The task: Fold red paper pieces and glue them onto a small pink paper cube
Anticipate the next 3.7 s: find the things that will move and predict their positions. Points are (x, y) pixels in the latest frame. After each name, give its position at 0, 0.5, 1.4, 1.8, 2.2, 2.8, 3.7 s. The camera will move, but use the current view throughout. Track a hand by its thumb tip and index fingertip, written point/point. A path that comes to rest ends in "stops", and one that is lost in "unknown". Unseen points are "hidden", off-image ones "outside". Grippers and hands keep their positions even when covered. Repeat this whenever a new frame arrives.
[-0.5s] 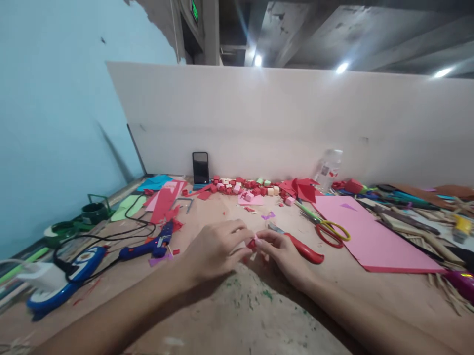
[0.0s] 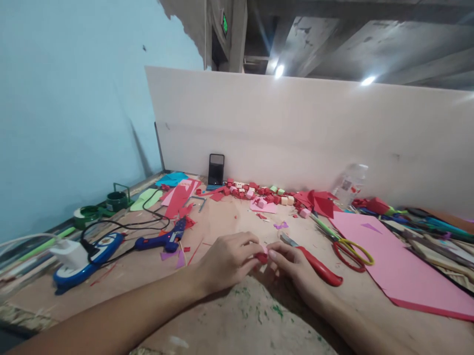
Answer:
left hand: (259, 259)/(265, 259) (261, 260)/(266, 257) (263, 265)/(265, 264) (265, 269)/(272, 252) (260, 262)/(264, 252) (266, 263)/(271, 244) (256, 235)/(248, 246)
right hand: (265, 251)/(263, 257) (272, 258)/(274, 255) (271, 261)/(265, 252) (269, 257)/(264, 250) (263, 265)/(259, 252) (267, 258)/(264, 251) (270, 254)/(267, 250)

